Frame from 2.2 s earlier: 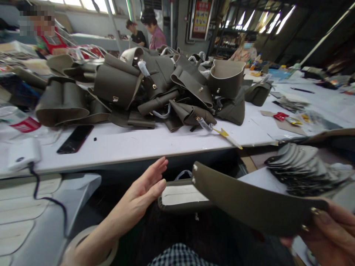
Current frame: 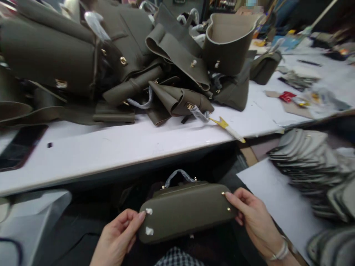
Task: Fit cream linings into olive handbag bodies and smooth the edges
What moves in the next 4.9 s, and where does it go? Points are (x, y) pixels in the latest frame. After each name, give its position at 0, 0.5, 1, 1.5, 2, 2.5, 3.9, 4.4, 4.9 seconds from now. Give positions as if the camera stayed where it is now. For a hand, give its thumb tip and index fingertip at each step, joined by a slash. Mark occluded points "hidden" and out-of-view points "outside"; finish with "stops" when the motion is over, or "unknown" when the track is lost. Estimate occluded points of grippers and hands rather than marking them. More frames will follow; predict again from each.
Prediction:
olive base panel with gold studs: (187, 214) (186, 215) (190, 212) (194, 210) (185, 213) stops
right hand: (228, 193)/(237, 206) (229, 191)/(238, 205) (229, 192)/(237, 205) (227, 194)/(234, 206) (228, 190)/(237, 204) (228, 192)/(236, 204) (229, 190)/(234, 203) (229, 188)/(235, 202) (229, 188)/(234, 194)

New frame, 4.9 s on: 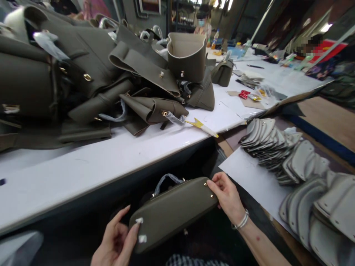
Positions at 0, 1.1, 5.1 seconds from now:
olive base panel with gold studs: (173, 211) (177, 211) outside
olive handbag body with wrapped handle: (166, 191) (166, 191) outside
left hand: (137, 226)/(128, 207) (153, 238)/(154, 212) unknown
right hand: (207, 180)/(213, 184) (177, 216)/(168, 197) unknown

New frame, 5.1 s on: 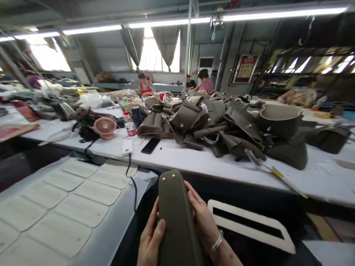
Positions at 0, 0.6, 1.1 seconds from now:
olive base panel with gold studs: (176, 222) (186, 240) (190, 235)
olive handbag body with wrapped handle: (194, 233) (185, 255) (190, 248)
left hand: (161, 215)/(157, 200) (178, 221)/(177, 212) (183, 212)/(180, 203)

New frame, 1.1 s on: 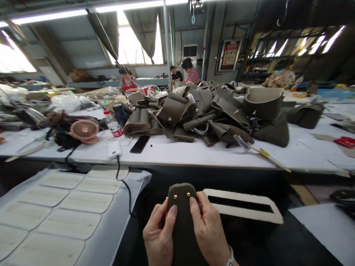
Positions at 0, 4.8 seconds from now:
olive handbag body with cream interior: (262, 105) (256, 97)
right hand: (192, 198)/(190, 209) (256, 108)/(261, 107)

